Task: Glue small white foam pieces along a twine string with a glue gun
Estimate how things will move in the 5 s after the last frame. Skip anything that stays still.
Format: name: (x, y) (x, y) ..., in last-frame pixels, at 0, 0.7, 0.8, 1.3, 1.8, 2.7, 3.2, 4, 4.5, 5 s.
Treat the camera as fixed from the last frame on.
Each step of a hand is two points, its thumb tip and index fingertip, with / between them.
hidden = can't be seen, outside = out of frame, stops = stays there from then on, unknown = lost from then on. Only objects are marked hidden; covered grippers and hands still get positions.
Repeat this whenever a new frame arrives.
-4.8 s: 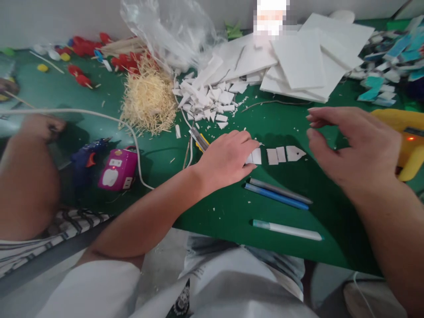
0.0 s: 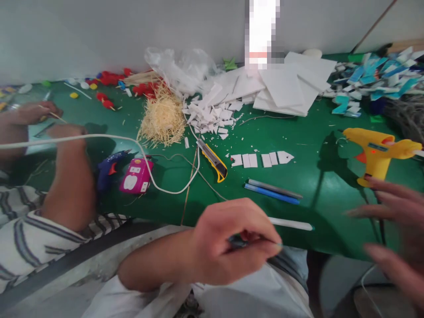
long twine string: (211, 186) (281, 165) (278, 163) (261, 184) (242, 159) (238, 152) (238, 159) (242, 155) stops
left hand: (282, 253)/(281, 257) (274, 167)/(268, 176) (268, 165)/(260, 173) (250, 189)/(247, 195) (231, 159)/(228, 167) (220, 155)/(217, 157) (219, 159)/(214, 161) (231, 155)/(233, 158) (225, 159)/(230, 162) (224, 159)/(233, 161)
right hand: (353, 234)/(353, 204) (297, 146)/(305, 145) (302, 143)/(303, 144) (272, 184)/(279, 191) (282, 160)/(286, 166) (292, 152)/(289, 154) (286, 153)/(279, 155) (291, 154)/(283, 158) (290, 155)/(282, 157) (289, 154)/(279, 157)

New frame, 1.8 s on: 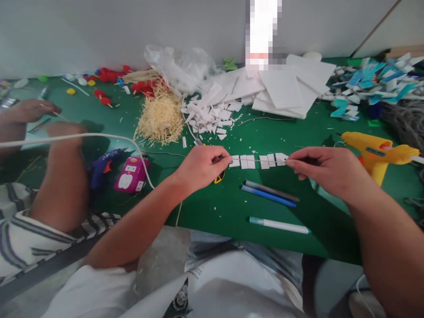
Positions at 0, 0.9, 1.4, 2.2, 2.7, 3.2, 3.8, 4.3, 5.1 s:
left hand: (229, 160)/(225, 167) (218, 156)/(214, 157) (217, 160)/(211, 161) (229, 156)/(231, 159) (223, 159)/(228, 163) (222, 160)/(231, 162) (222, 161)/(230, 163) (222, 161)/(229, 163) (228, 167)/(231, 159)
right hand: (280, 162)/(285, 168) (290, 154)/(288, 156) (285, 155)/(278, 157) (290, 156)/(281, 160) stops

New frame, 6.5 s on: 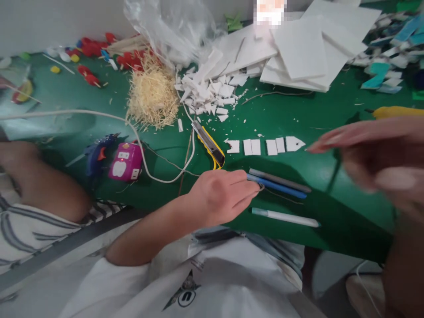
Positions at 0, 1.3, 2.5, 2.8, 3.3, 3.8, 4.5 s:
yellow utility knife: (209, 145) (216, 140) (236, 177) (232, 195) (234, 191) (239, 195) (235, 192)
long twine string: (191, 173) (229, 178) (214, 171) (223, 171) (223, 167) (227, 171) (226, 176)
left hand: (255, 189)/(254, 193) (216, 152)/(209, 137) (229, 197)/(226, 196) (227, 209)/(225, 208) (229, 200)/(228, 193) (235, 204)/(231, 195) (229, 202)/(229, 194)
right hand: (340, 170)/(313, 153) (264, 195)/(272, 199) (269, 173)/(275, 176) (268, 172)/(276, 177) (265, 179)/(276, 187) (267, 185)/(250, 161) (263, 178)/(262, 183)

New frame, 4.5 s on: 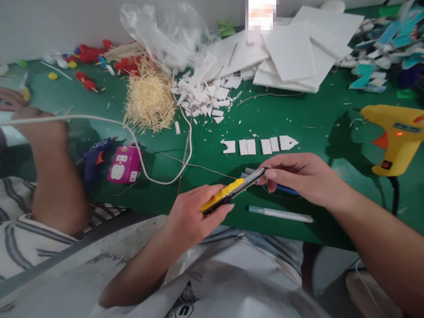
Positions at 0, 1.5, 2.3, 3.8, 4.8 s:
yellow utility knife: (231, 191) (232, 187) (229, 185) (239, 179) (193, 155)
long twine string: (222, 175) (223, 171) (258, 175) stops
left hand: (225, 200)/(225, 193) (230, 204)/(234, 196) (227, 200)/(232, 187) (240, 195)/(240, 191) (218, 170)/(211, 176)
right hand: (256, 176)/(257, 180) (255, 172)/(262, 190) (275, 149)/(273, 160) (272, 163)/(261, 169) (291, 147)/(285, 159)

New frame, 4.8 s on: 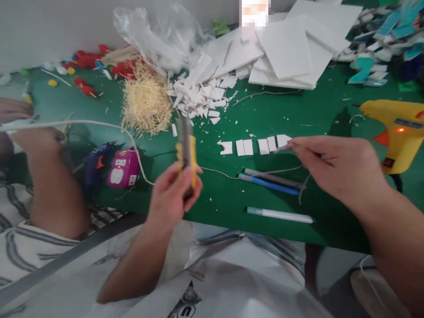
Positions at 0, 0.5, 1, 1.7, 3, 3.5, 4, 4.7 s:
yellow utility knife: (187, 157) (258, 205) (250, 198) stops
long twine string: (255, 173) (256, 171) (264, 167) (273, 163) (266, 164) stops
short twine string: (264, 92) (264, 92) (264, 92) (267, 98) (252, 134) (251, 140) (252, 143) (250, 143)
left hand: (212, 172)/(207, 178) (235, 203)/(240, 194) (240, 128)/(238, 124) (245, 104)/(249, 109) (218, 136)/(221, 140) (212, 143)/(216, 146) (213, 146)/(215, 149) (213, 145)/(214, 149)
right hand: (287, 146)/(281, 158) (280, 150)/(278, 161) unknown

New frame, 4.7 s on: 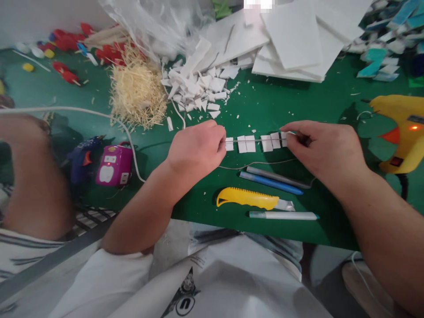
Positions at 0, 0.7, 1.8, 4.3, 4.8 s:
long twine string: (270, 163) (270, 163) (274, 162) (282, 160) (282, 160)
left hand: (214, 142)/(215, 146) (223, 133)/(218, 141) (234, 127)/(237, 116) unknown
right hand: (286, 136)/(277, 132) (304, 126)/(293, 118) (327, 123)/(311, 111) unknown

